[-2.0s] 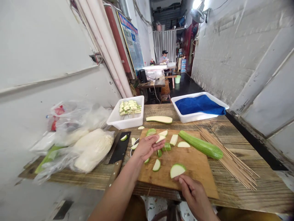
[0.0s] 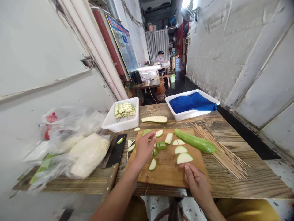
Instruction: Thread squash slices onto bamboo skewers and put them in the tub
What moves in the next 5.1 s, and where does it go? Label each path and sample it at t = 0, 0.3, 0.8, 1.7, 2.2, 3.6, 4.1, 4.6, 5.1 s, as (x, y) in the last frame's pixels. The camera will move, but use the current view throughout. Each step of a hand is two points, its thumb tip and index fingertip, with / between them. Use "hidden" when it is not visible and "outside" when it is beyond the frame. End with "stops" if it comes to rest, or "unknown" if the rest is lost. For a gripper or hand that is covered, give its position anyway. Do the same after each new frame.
bamboo skewer: (182, 153) (181, 154) (179, 155) (187, 152) (183, 153) (158, 156) stops
half-moon squash slice: (184, 158) (184, 159) (181, 160) (189, 157) (185, 158) (165, 167) stops
half-moon squash slice: (181, 150) (180, 150) (177, 152) (186, 149) (181, 150) (160, 160) stops
half-moon squash slice: (151, 144) (151, 144) (151, 144) (151, 144) (151, 144) (141, 141) (140, 140) (141, 140) (142, 139)
left hand: (158, 137)/(157, 133) (162, 137)/(163, 134) (158, 127)/(161, 130) (148, 135)/(149, 132) (149, 147)/(148, 143) (146, 140)/(147, 139) stops
right hand: (185, 166)/(180, 167) (184, 167)/(179, 169) (182, 168)/(177, 170) (189, 165)/(185, 165) (186, 166)/(182, 167) (167, 175)/(164, 178) stops

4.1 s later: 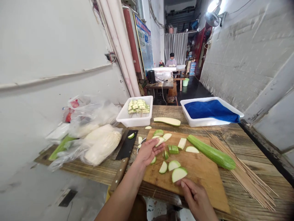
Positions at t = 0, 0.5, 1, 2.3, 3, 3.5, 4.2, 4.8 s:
bamboo skewer: (172, 161) (172, 161) (173, 160) (176, 160) (175, 158) (175, 158) (179, 163) (180, 163)
half-moon squash slice: (174, 165) (174, 165) (174, 165) (177, 164) (176, 160) (175, 162) (178, 160) (178, 160)
half-moon squash slice: (160, 141) (162, 141) (163, 140) (170, 142) (169, 141) (171, 141) (179, 150) (179, 150)
left hand: (159, 140)/(161, 139) (161, 139)/(162, 138) (162, 139)/(162, 139) (169, 141)/(170, 142) (165, 135)/(170, 135) (169, 135)/(173, 137) (175, 142)/(179, 145) (177, 145)/(181, 149)

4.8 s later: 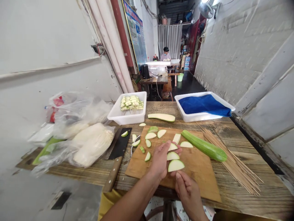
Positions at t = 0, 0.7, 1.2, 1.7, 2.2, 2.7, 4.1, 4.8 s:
bamboo skewer: (174, 159) (188, 157) (199, 155) (207, 156) (212, 158) (208, 160) (170, 158) (171, 158)
half-moon squash slice: (176, 165) (190, 162) (200, 161) (207, 162) (212, 164) (208, 167) (176, 171) (177, 170)
half-moon squash slice: (173, 156) (187, 153) (198, 152) (207, 153) (213, 155) (208, 157) (171, 162) (172, 161)
half-moon squash slice: (172, 147) (185, 146) (197, 144) (206, 146) (213, 148) (208, 149) (168, 155) (169, 154)
half-moon squash slice: (187, 144) (187, 144) (187, 144) (187, 144) (187, 144) (187, 142) (159, 137) (161, 137)
left hand: (171, 141)/(176, 145) (140, 138)/(141, 136) (144, 139)/(146, 138) (161, 134)/(163, 132) (189, 147)/(184, 142) (189, 144)/(189, 140) (157, 135)/(160, 134) (159, 133)/(162, 134)
right hand: (176, 174)/(172, 179) (191, 172)/(187, 172) (200, 169)/(195, 168) (208, 171)/(202, 169) (214, 173)/(207, 171) (207, 175)/(199, 173) (178, 181)/(173, 182) (179, 180)/(174, 181)

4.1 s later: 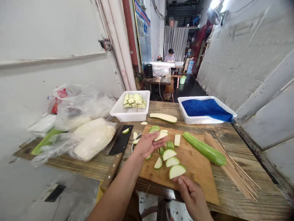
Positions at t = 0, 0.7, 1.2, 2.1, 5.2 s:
half-moon squash slice: (161, 136) (162, 137) (165, 138) (168, 141) hidden
left hand: (160, 134)/(162, 134) (162, 133)/(164, 133) (166, 135)/(168, 136) (170, 137)/(170, 138) (146, 160)/(150, 153)
right hand: (179, 181)/(173, 182) (179, 180)/(173, 181) (180, 178)/(174, 181) (180, 177)/(175, 180) (216, 153)/(219, 153)

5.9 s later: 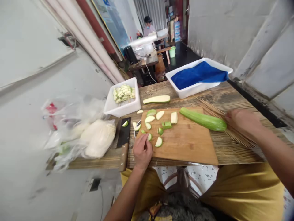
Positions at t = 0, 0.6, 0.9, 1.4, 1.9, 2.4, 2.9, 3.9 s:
bamboo skewer: hidden (205, 123) (189, 124) (191, 128) (189, 128) (190, 128) (178, 128) (167, 128)
left hand: (148, 141)/(149, 135) (148, 131)/(147, 126) (167, 129)/(166, 118) (166, 129)/(167, 117) (162, 120)/(159, 124) (163, 116)/(160, 114) (160, 110)/(160, 107) (155, 113)/(155, 113)
right hand: (225, 118)/(230, 120) (220, 125)/(215, 120) (195, 139)/(191, 136) (196, 139)/(192, 137) (195, 140)/(191, 138) (197, 140)/(192, 138) (188, 143)/(183, 138) (172, 140)/(170, 136)

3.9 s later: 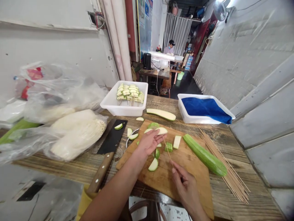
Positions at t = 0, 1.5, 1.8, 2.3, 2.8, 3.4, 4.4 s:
right hand: (172, 170)/(169, 162) (171, 168)/(167, 162) (172, 168)/(167, 162) (172, 167)/(168, 161) (171, 166)/(167, 161) (167, 165)/(163, 160) (168, 164)/(164, 159)

